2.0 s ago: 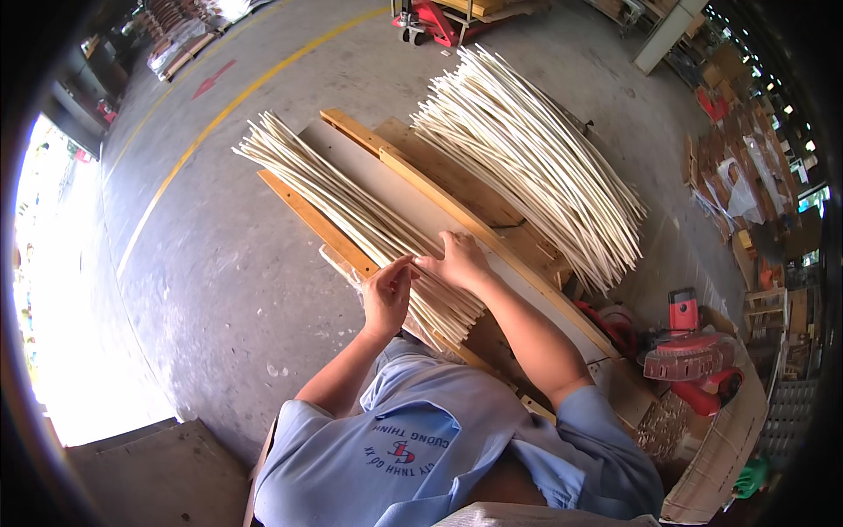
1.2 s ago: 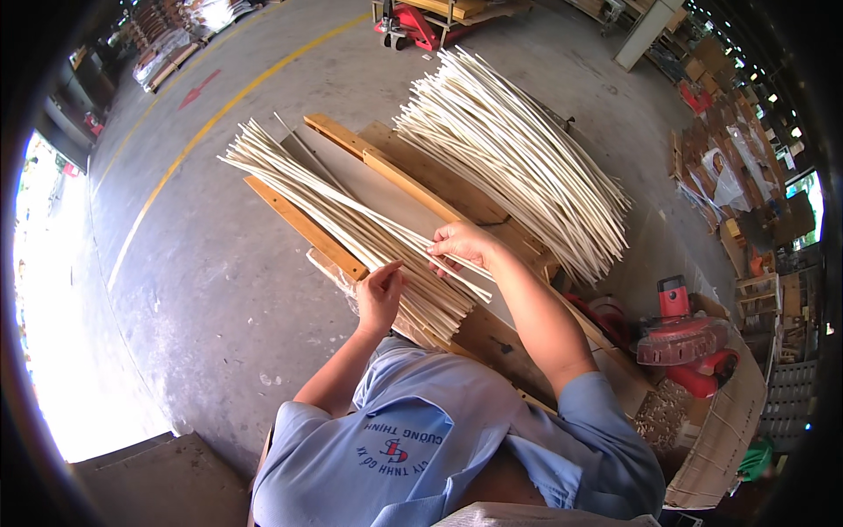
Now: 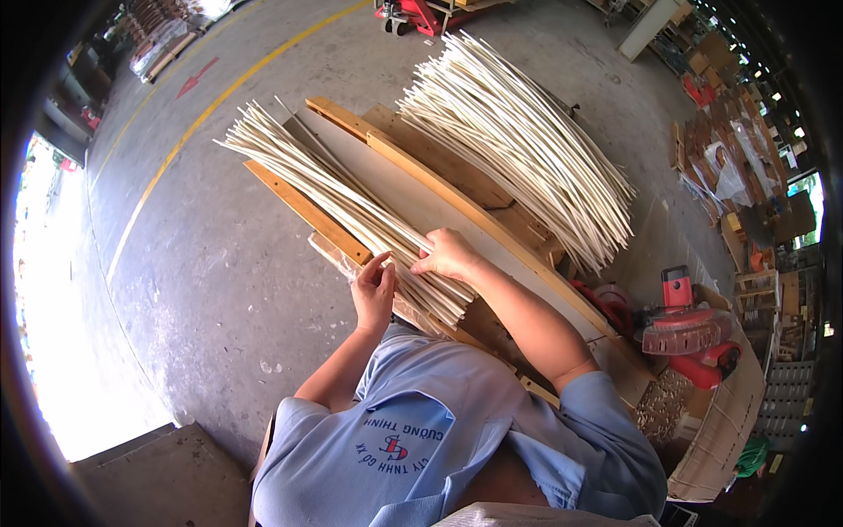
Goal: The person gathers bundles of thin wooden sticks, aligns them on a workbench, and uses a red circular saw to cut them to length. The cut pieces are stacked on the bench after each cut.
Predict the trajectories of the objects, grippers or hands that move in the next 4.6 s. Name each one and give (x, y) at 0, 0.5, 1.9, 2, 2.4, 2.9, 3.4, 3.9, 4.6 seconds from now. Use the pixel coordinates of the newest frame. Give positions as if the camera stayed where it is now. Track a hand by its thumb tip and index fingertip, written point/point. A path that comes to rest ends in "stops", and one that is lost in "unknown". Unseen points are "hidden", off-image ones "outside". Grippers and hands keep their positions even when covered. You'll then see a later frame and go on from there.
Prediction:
small bundle of thin wooden sticks: (360, 203) (361, 204) (370, 203) (371, 203) (370, 152) (540, 71) (648, 72) (547, 58) (547, 245)
left hand: (390, 264)/(391, 254) (391, 262)/(392, 253) (389, 225)/(393, 243) (392, 224)/(399, 236) (419, 258)/(421, 242) (593, 279)/(598, 231) (620, 304)/(636, 294) (617, 297)/(625, 293) (564, 282)/(568, 270)
right hand: (412, 272)/(424, 259) (416, 265)/(424, 256) (412, 249)/(412, 248) (415, 248)/(417, 246) (447, 230)/(458, 232) (505, 287)/(499, 286) (537, 280)/(539, 273) (525, 277)/(527, 274) (541, 297)/(541, 305)

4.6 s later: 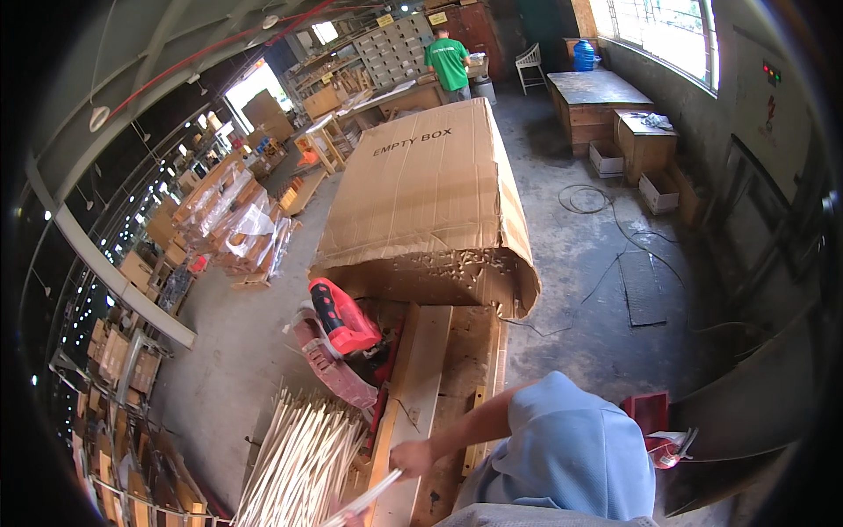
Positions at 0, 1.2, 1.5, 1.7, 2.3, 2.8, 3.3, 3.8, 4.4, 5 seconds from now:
small bundle of thin wooden sticks: (345, 513) (385, 514) stops
left hand: (360, 501)/(353, 493) (393, 499)/(402, 510) (384, 500)/(392, 515) (385, 501)/(391, 515) (387, 498)/(392, 512) (386, 497)/(389, 512) (388, 496)/(388, 510) (387, 499)/(385, 508) (383, 505)/(377, 513) (407, 449)/(399, 439)
right hand: (392, 486)/(402, 474) (430, 459)/(405, 434) (423, 460)/(401, 434) (422, 450)/(404, 432) (413, 433)/(406, 429) (413, 429)/(404, 424) (419, 430)/(401, 420) (419, 438)/(400, 421) (416, 445)/(398, 424) (415, 445)/(396, 424)

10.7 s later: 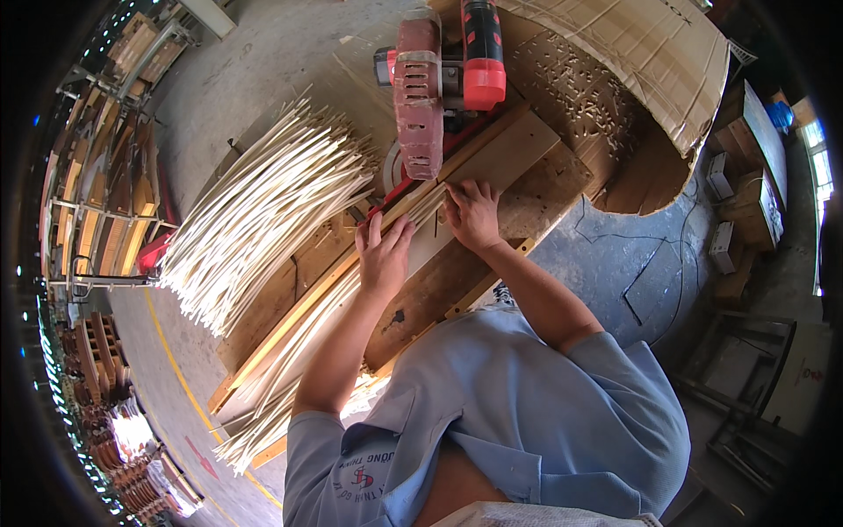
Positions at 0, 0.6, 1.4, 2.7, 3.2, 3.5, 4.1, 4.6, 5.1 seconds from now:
right hand: (447, 205)/(447, 182) (443, 188)/(448, 183) (435, 205)/(450, 192) (438, 227)/(438, 195) (440, 227)/(439, 196) (439, 226)/(438, 194) (449, 212)/(451, 190) (443, 3)/(471, 2) (446, 37)/(493, 35)

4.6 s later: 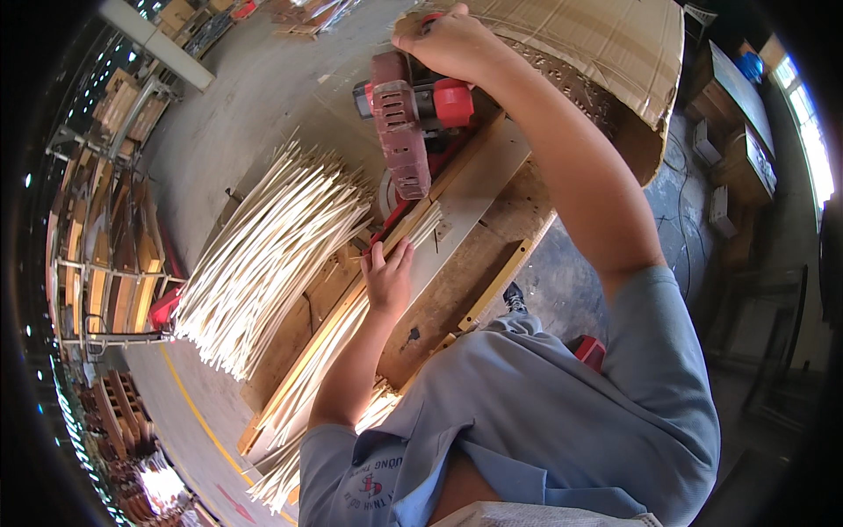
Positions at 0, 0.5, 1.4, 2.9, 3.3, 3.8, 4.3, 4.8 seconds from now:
red circular miter saw: (412, 108) (402, 124) (415, 159) (416, 166) (416, 168) (417, 168) (403, 111) (399, 113)
right hand: (393, 37)/(418, 30) (402, 68)/(444, 56) (449, 156)/(464, 142) (453, 195)/(471, 170) (455, 204)/(472, 176) (454, 199)/(468, 172) (418, 31)/(434, 47) (439, 219)/(432, 214)

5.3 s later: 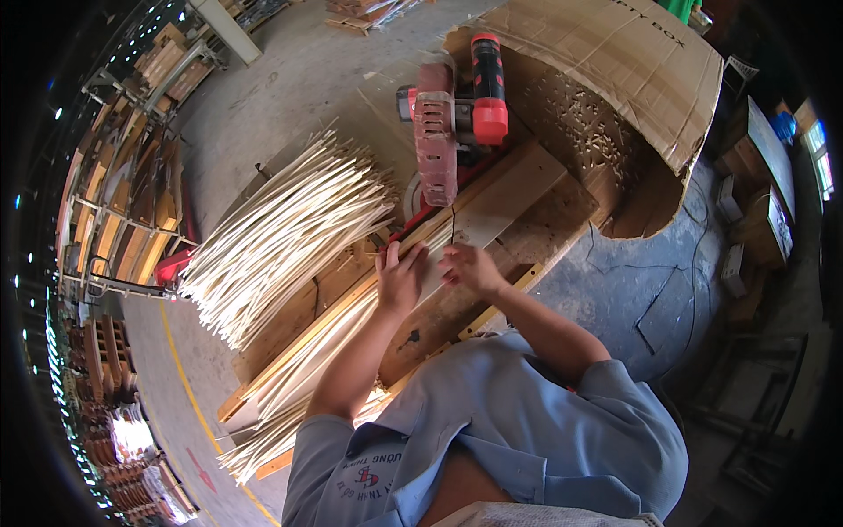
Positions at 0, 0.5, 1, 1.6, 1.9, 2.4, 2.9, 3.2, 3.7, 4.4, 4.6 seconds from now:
small bundle of thin wooden sticks: (346, 321) (338, 320) (340, 322) (329, 318) (330, 318) (334, 325) (344, 340) (328, 341) (257, 268) (270, 195) (261, 196)
left hand: (418, 267)/(427, 248) (403, 278)/(407, 254) (371, 304)/(364, 276) (324, 320)/(322, 299) (320, 313)/(321, 298) (332, 321)/(331, 305) (359, 333)/(353, 320) (343, 333)/(335, 325) (293, 252)/(283, 252) (304, 183)/(280, 180) (298, 186)/(274, 179)
right hand: (447, 253)/(446, 244) (412, 233)/(408, 240) (415, 248)/(400, 252) (441, 263)/(443, 233) (445, 272)/(444, 246) (445, 261)/(453, 262) (413, 303)/(418, 299) (487, 282)/(487, 277) (469, 288)/(473, 288) (477, 290)/(481, 289) (475, 289)/(479, 290)

